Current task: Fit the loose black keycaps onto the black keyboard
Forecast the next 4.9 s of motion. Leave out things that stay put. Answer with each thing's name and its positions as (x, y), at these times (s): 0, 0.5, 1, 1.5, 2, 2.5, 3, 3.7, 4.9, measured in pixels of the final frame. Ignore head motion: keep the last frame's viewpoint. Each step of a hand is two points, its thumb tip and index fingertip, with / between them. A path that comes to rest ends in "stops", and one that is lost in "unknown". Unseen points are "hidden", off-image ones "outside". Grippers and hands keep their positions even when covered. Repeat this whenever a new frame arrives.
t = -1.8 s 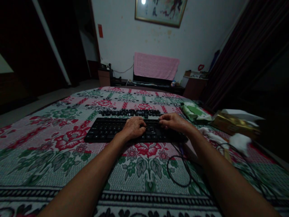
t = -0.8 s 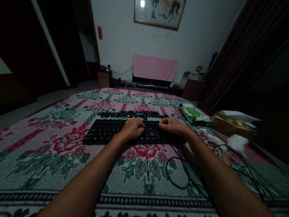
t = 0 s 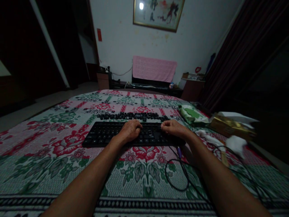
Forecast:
black keycap: hidden hidden hidden hidden (154, 126) (150, 125) (150, 122) (149, 124) (152, 131)
left hand: (138, 129)/(142, 128) (139, 129)/(142, 129) (138, 130)/(142, 129) (138, 130)/(142, 129) (142, 127)/(145, 126) (148, 128)/(149, 127) (148, 123)/(148, 123) (148, 126)/(149, 127) (143, 128)/(146, 128)
right hand: (161, 128)/(162, 130) (162, 130)/(163, 131) (162, 133)/(163, 135) (162, 133)/(163, 135) (158, 129)/(156, 130) (154, 128)/(152, 129) (153, 125)/(150, 122) (152, 126)/(148, 125) (156, 134)/(152, 132)

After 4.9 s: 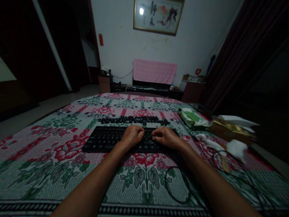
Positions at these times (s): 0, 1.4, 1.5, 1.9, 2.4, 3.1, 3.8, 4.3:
left hand: (143, 132)/(145, 132) (140, 130)/(141, 131) (140, 130)/(141, 130) (139, 129)/(141, 130) (139, 130)/(141, 131) (140, 129)/(141, 129) (137, 132)/(139, 129) (136, 131)/(138, 129)
right hand: (155, 138)/(152, 136) (153, 137)/(150, 137) (153, 137)/(150, 136) (153, 138)/(150, 136) (158, 131)/(156, 130) (168, 129)/(166, 127) (175, 131)/(173, 128) (174, 131)/(173, 128)

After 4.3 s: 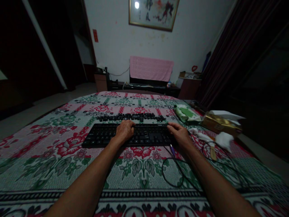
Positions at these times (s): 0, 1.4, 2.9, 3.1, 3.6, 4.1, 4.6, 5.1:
right hand: (169, 126)/(168, 124) (172, 127)/(170, 125) (170, 131)/(167, 128) (168, 132)/(165, 130) (164, 135)/(161, 134) (163, 135)/(161, 134) (163, 136)/(160, 134) (161, 134)/(161, 134)

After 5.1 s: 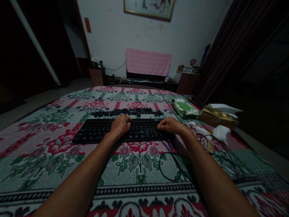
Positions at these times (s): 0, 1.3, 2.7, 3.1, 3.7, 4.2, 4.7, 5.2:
left hand: (129, 123)/(131, 121) (129, 123)/(131, 121) (130, 123)/(131, 121) (130, 123)/(132, 121) (144, 126)/(143, 123) (158, 128)/(154, 123) stops
right hand: (159, 128)/(158, 129) (159, 127)/(160, 130) (160, 128)/(159, 130) (160, 128)/(159, 129) (168, 120)/(166, 120) (167, 119)/(165, 119) (159, 115)/(156, 113) (158, 116)/(156, 115)

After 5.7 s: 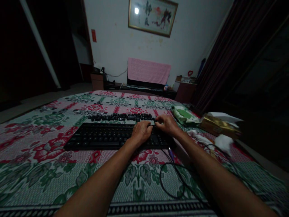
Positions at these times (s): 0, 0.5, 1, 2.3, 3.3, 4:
black keycap: (155, 122) (152, 124) (151, 128) hidden hidden hidden
left hand: (153, 126)/(152, 123) (151, 125)/(152, 127) (151, 128)/(151, 131) (151, 149)/(151, 126) (158, 150)/(161, 133) (159, 149)/(160, 130)
right hand: (157, 123)/(156, 121) (155, 129)/(152, 124) (155, 132)/(151, 130) (161, 127)/(161, 125) (163, 136)/(161, 134) (165, 135)/(161, 134)

